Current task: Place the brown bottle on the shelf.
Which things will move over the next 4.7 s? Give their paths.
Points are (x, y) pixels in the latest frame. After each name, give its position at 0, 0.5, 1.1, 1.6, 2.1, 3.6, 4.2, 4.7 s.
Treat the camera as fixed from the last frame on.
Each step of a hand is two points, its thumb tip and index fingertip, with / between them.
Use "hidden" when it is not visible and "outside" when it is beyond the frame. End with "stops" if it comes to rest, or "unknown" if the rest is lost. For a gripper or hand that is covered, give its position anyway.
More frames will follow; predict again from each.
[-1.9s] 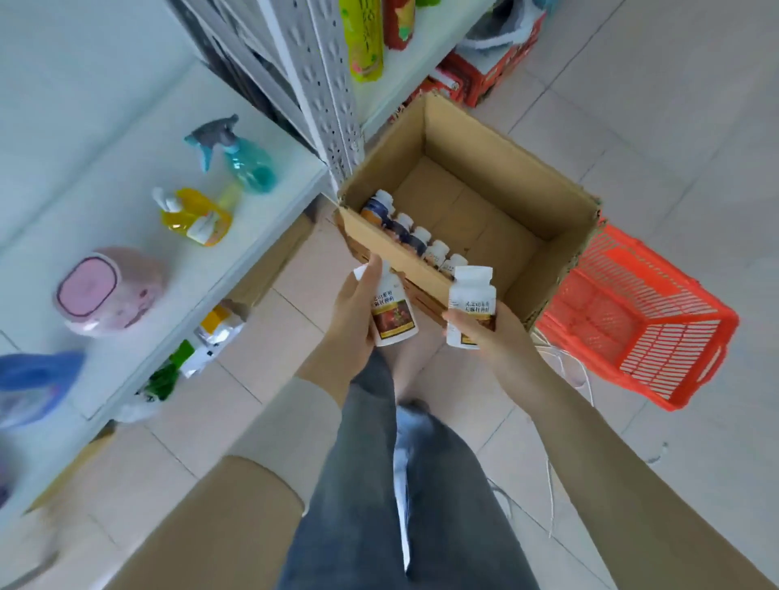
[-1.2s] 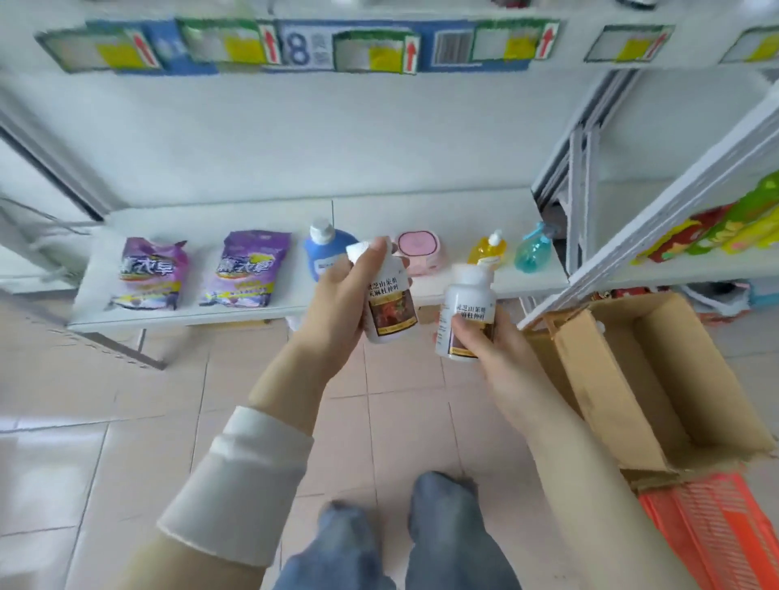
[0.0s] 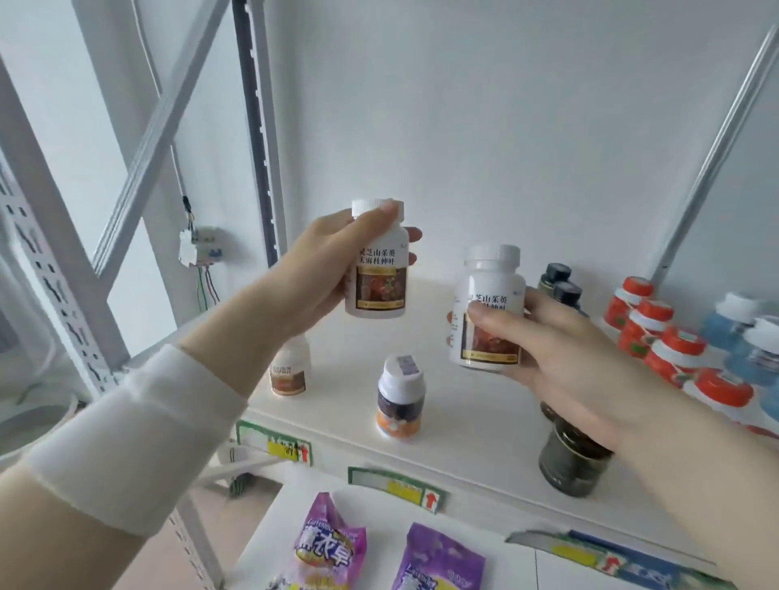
white bottle with brown label: (377, 262) (347, 222) (363, 252) stops
white bottle with brown label: (489, 308) (361, 243) (357, 274) stops
left hand: (395, 207)/(409, 218) (361, 203)/(366, 207) (374, 252)/(375, 240) (375, 254)/(380, 243) (379, 236)/(382, 231) outside outside outside
right hand: (477, 318)/(459, 291) (343, 246)/(369, 231) (344, 284)/(365, 265) (346, 283)/(369, 265) (349, 273)/(377, 256) unknown

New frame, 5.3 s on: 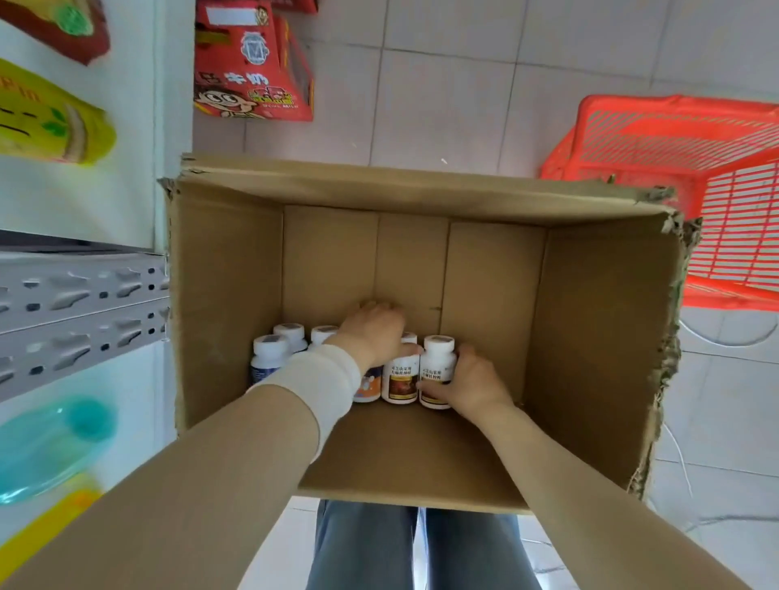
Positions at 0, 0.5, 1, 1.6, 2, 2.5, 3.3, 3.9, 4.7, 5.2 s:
white bottle with brown label: (400, 371) (435, 389) outside outside hidden hidden hidden hidden hidden hidden
white bottle with brown label: (437, 371) (497, 388) (542, 534) outside hidden outside hidden hidden hidden hidden
left hand: (421, 343)/(400, 323) (447, 379)/(439, 347) outside/(335, 569) outside unknown
right hand: (417, 384)/(451, 355) (472, 403)/(504, 369) (512, 555)/(529, 480) outside unknown

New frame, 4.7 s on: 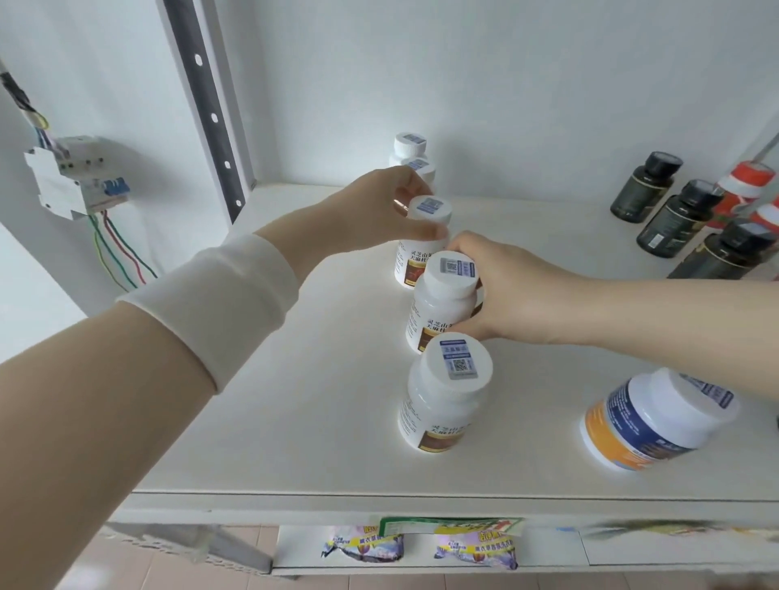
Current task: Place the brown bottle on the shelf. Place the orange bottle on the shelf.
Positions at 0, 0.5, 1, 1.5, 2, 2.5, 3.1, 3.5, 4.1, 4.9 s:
white bottle with brown label: (422, 241) (345, 295) stops
white bottle with brown label: (442, 302) (328, 363) stops
left hand: (444, 231)/(433, 204) (484, 163)/(470, 143) outside outside outside outside outside outside outside outside
right hand: (427, 343)/(437, 270) (499, 286)/(502, 211) outside outside outside outside outside outside outside outside

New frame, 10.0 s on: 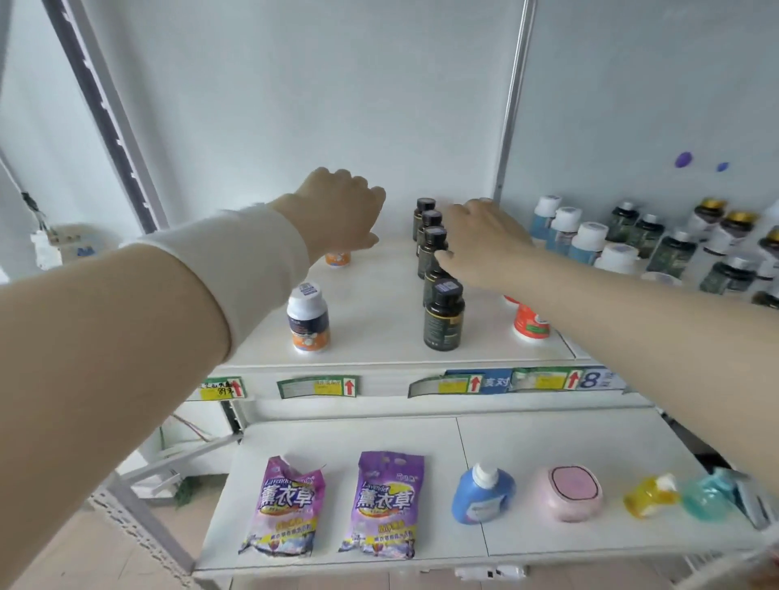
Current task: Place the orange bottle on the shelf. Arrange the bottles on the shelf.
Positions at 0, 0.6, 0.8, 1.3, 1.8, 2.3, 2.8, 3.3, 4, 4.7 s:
left hand: (373, 226)/(365, 196) (506, 455)/(497, 409) (583, 562)/(571, 527) outside outside outside outside outside outside outside
right hand: (444, 244)/(450, 217) (577, 499)/(581, 442) outside/(658, 577) outside outside outside outside outside outside outside

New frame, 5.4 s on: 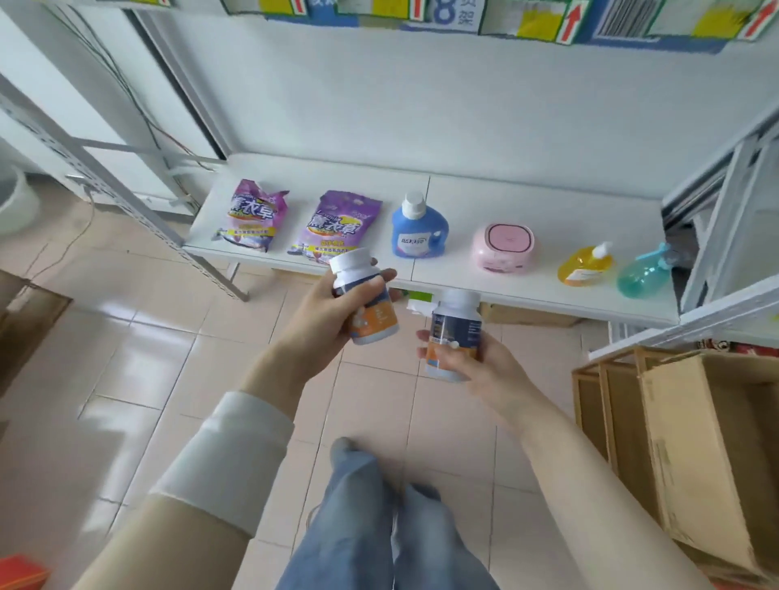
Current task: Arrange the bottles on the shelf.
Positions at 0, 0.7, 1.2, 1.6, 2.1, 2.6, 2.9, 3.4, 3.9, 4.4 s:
white bottle with orange and blue label: (364, 297) outside outside outside outside outside outside outside stops
white bottle with orange and blue label: (454, 335) outside outside outside outside outside outside outside stops
left hand: (380, 285)/(384, 266) outside outside outside outside outside outside outside outside outside
right hand: (425, 349)/(427, 328) (73, 33)/outside outside outside outside outside outside outside outside outside

